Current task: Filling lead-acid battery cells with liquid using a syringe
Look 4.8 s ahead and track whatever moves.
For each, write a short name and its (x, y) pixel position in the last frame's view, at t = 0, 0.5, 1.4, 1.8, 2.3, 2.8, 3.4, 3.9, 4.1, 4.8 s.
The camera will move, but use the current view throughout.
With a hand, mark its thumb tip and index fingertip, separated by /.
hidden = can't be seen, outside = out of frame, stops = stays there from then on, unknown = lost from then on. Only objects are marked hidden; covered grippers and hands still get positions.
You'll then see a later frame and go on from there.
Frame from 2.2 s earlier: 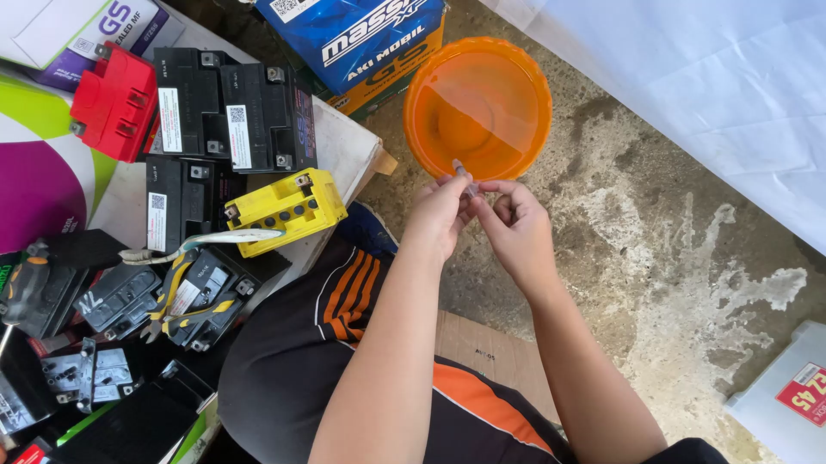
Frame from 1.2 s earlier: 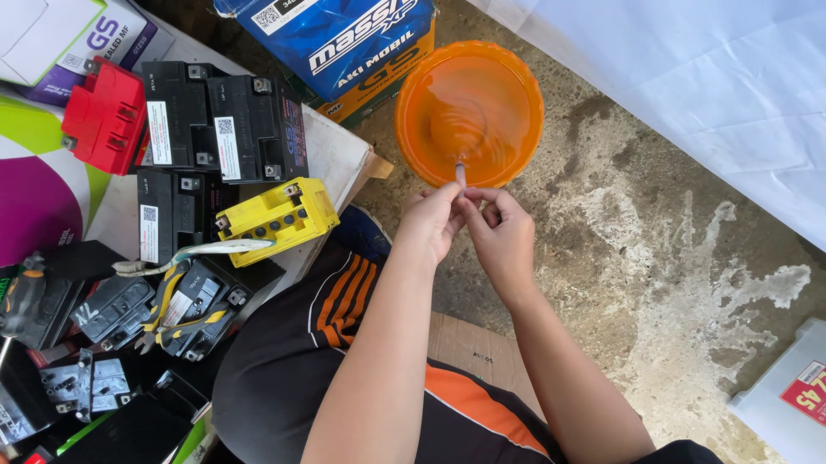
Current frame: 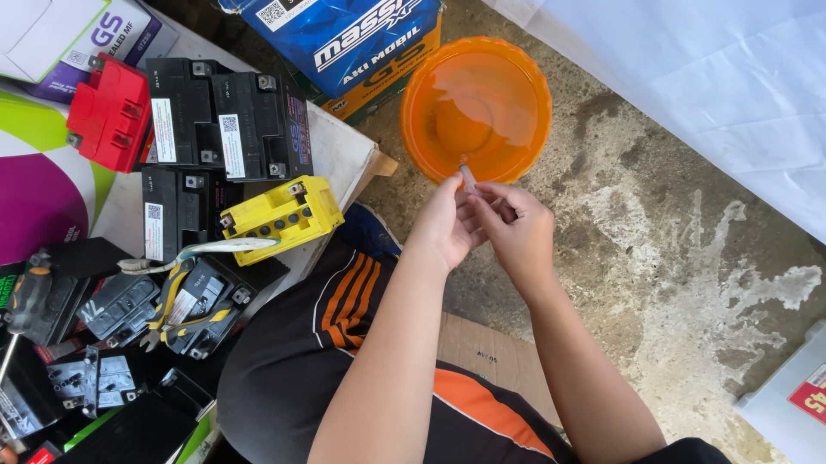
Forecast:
clear plastic syringe: (469, 182) (470, 186) (469, 178) (471, 179) (469, 183) (469, 191) (471, 200) (471, 197) (468, 193) (436, 263)
left hand: (456, 170)/(476, 186) (463, 177)/(479, 188) (465, 178)/(477, 185) (467, 176)/(478, 187) (464, 184)/(480, 185) (465, 188)/(474, 188) (464, 186)/(473, 187) (464, 181)/(475, 185) (460, 175)/(473, 178) (441, 279)/(444, 257)
right hand: (468, 203)/(476, 189) (462, 203)/(470, 189) (470, 205)/(474, 193) (470, 206)/(469, 197) (462, 203)/(480, 213) (468, 203)/(483, 224) (469, 213)/(484, 236) (473, 222)/(486, 247) (468, 221)/(483, 239) (486, 260)/(502, 204)

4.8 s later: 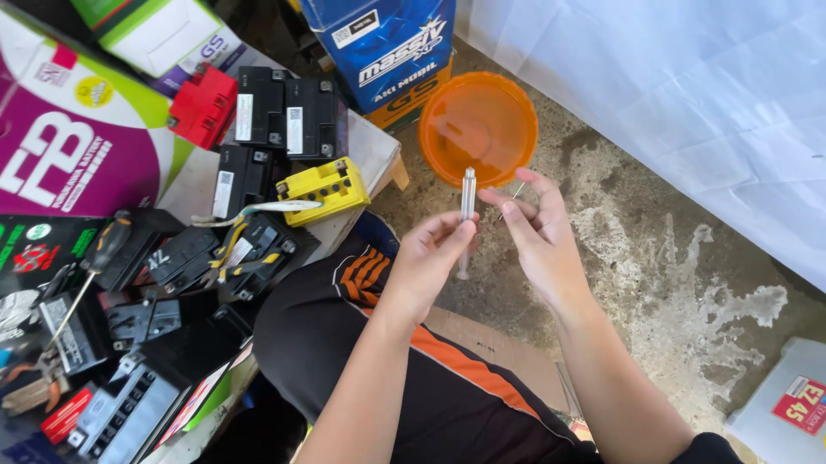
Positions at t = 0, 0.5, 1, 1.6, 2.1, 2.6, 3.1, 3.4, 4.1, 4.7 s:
clear plastic syringe: (467, 217) (472, 251) (461, 234) (476, 236) (506, 259) (499, 288) (495, 285) (496, 284) (496, 288) (509, 300)
thin syringe needle: (515, 197) (494, 228) (477, 219) (471, 210) (468, 202) (467, 195) (491, 201) (491, 204) (500, 216) (532, 238)
left hand: (471, 225)/(473, 216) (474, 253)/(484, 241) (459, 240)/(468, 230) (462, 228)/(478, 226) (470, 224)/(462, 216) (475, 211)/(480, 203) (493, 218)/(488, 206) (493, 219)/(488, 206) (503, 228)/(490, 208) (525, 252)/(519, 224)
right hand: (507, 205)/(518, 169) (489, 239)/(495, 178) (472, 302)/(484, 220) (467, 300)/(482, 233) (493, 324)/(514, 257) (489, 357)/(490, 286) (488, 357)/(488, 289) (488, 356)/(489, 287) (484, 358)/(488, 293) (482, 366)/(498, 306)

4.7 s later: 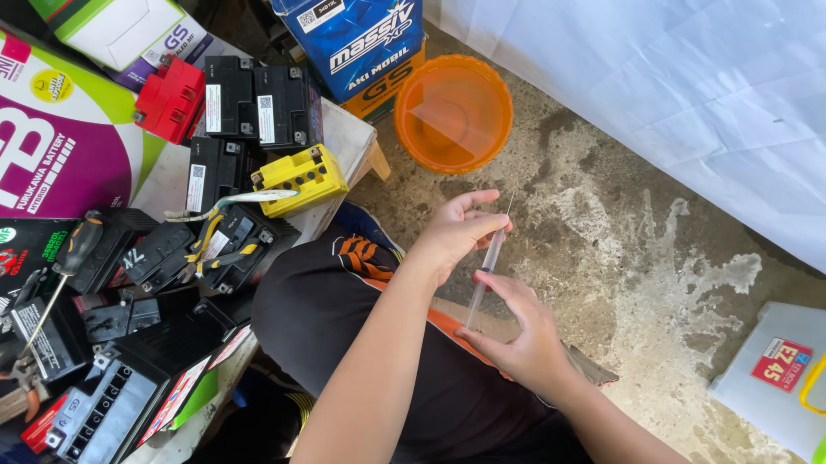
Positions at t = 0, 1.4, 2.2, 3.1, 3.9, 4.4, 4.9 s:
clear plastic syringe: (487, 271) (497, 270) (498, 270) (466, 229) (467, 229) (477, 230) (424, 270)
thin syringe needle: (508, 208) (522, 221) (520, 222) (468, 180) (464, 183) (438, 171) (296, 312)
left hand: (501, 221)/(497, 195) (513, 232)/(517, 211) (512, 235)/(514, 214) (468, 192)/(448, 182) (466, 191)/(446, 181) (441, 190)/(423, 168) (300, 339)/(267, 307)
right hand: (460, 337)/(475, 276) (467, 326)/(483, 283) (473, 320)/(483, 285) (458, 267)/(457, 242) (466, 270)/(460, 246) (475, 247)/(469, 223) (416, 265)/(400, 253)

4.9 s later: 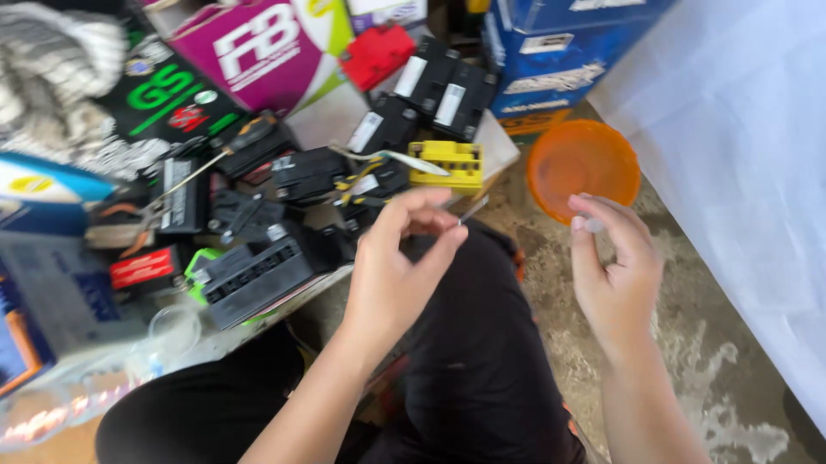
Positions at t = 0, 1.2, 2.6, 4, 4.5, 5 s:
clear plastic syringe: (587, 224) hidden (315, 300) (315, 263) (292, 287) (299, 288)
thin syringe needle: (474, 210) hidden hidden (281, 313) (275, 318) (260, 330)
left hand: (464, 235)/(449, 196) (253, 338)/(224, 311) (270, 322)/(266, 317) (276, 320)/(275, 309) (279, 324)/(280, 314) (271, 326)/(265, 317)
right hand: (577, 219)/(572, 202) (283, 313)/(278, 316) (293, 313)/(287, 304) (313, 268)/(287, 244) (298, 271)/(292, 259) (304, 272)/(304, 262)

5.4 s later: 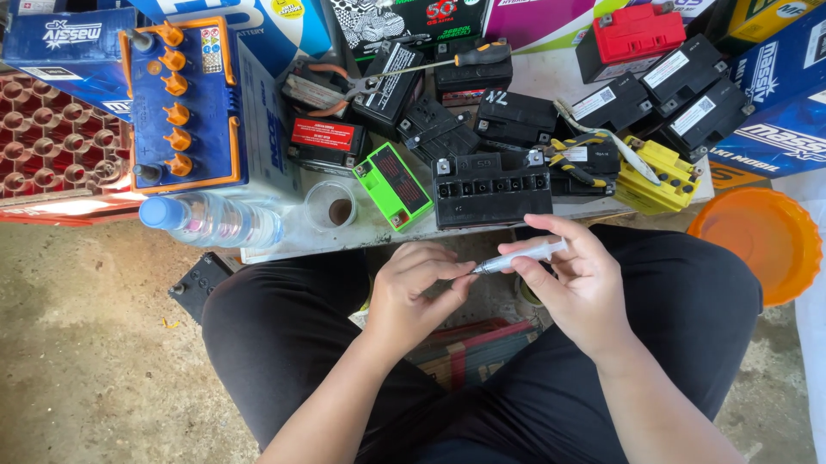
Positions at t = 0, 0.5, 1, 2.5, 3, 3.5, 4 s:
clear plastic syringe: (519, 258) (531, 252) (545, 249) (580, 185) (483, 203) (480, 195) (494, 198)
thin syringe needle: (469, 272) (464, 267) (475, 262) (493, 134) (457, 146) (417, 158) (435, 184)
white checkered cloth: hidden hidden hidden outside (432, 148) (349, 111) (358, 138)
left hand: (471, 273)/(472, 264) (474, 276)/(473, 249) (467, 271)/(471, 258) outside (423, 204)/(396, 135) (336, 144)/(337, 119) (358, 161)/(323, 118)
right hand: (518, 266)/(529, 220) (536, 247)/(543, 216) (553, 246)/(561, 214) (577, 213)/(627, 169) (472, 230)/(488, 190) (482, 216)/(481, 179) (519, 220)/(502, 194)

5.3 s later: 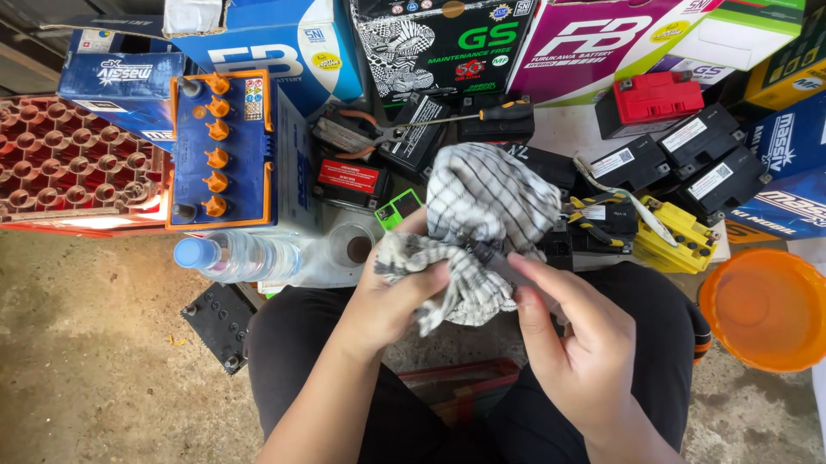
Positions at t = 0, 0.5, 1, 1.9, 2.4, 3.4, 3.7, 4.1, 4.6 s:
clear plastic syringe: (514, 275) (530, 292) (558, 271) (613, 239) (677, 262) (616, 226) (628, 231) (591, 236) (588, 224)
thin syringe needle: hidden hidden hidden (539, 187) (563, 264) (535, 245) (541, 243) hidden hidden
white checkered cloth: (472, 232) (451, 217) (470, 220) (428, 40) (433, 31) (444, 10) stops
left hand: (444, 277)/(456, 207) (408, 220)/(422, 187) (443, 228)/(449, 190) (414, 40)/outside unknown
right hand: (517, 297)/(520, 261) (539, 305)/(539, 282) (554, 285)/(568, 260) (609, 257)/(635, 235) (707, 267)/(704, 232) (631, 223)/(639, 171) (644, 233)/(659, 181) (587, 241)/(595, 195) (580, 237)/(569, 195)

